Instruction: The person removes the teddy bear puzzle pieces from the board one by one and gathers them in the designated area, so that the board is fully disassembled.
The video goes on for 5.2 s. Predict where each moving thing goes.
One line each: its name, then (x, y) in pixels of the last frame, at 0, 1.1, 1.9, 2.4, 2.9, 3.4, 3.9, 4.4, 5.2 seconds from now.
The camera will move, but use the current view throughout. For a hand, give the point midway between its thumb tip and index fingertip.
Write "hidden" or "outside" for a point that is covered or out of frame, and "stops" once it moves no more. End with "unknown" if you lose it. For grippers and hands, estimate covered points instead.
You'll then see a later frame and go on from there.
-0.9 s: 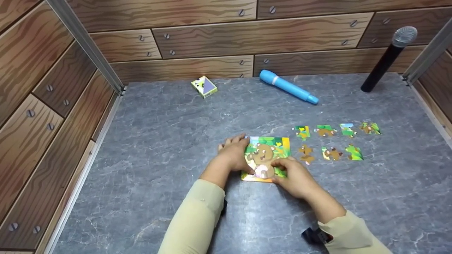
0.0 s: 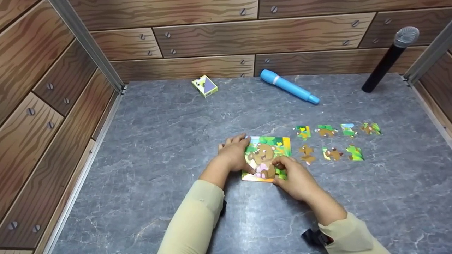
pink, brown and green puzzle piece: (270, 171) (271, 170) (326, 160) (358, 153) (374, 151) (380, 152) stops
right hand: (278, 174) (284, 172) (336, 163) (364, 157) (383, 154) (391, 154) stops

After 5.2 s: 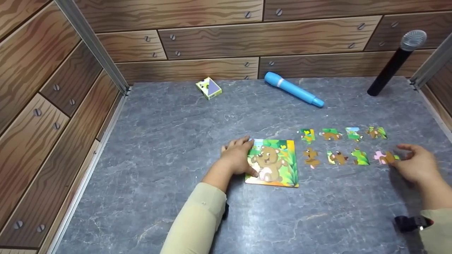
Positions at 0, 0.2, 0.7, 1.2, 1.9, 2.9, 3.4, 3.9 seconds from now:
right hand: (397, 156) (381, 150) (315, 158) (273, 170) (268, 176) stops

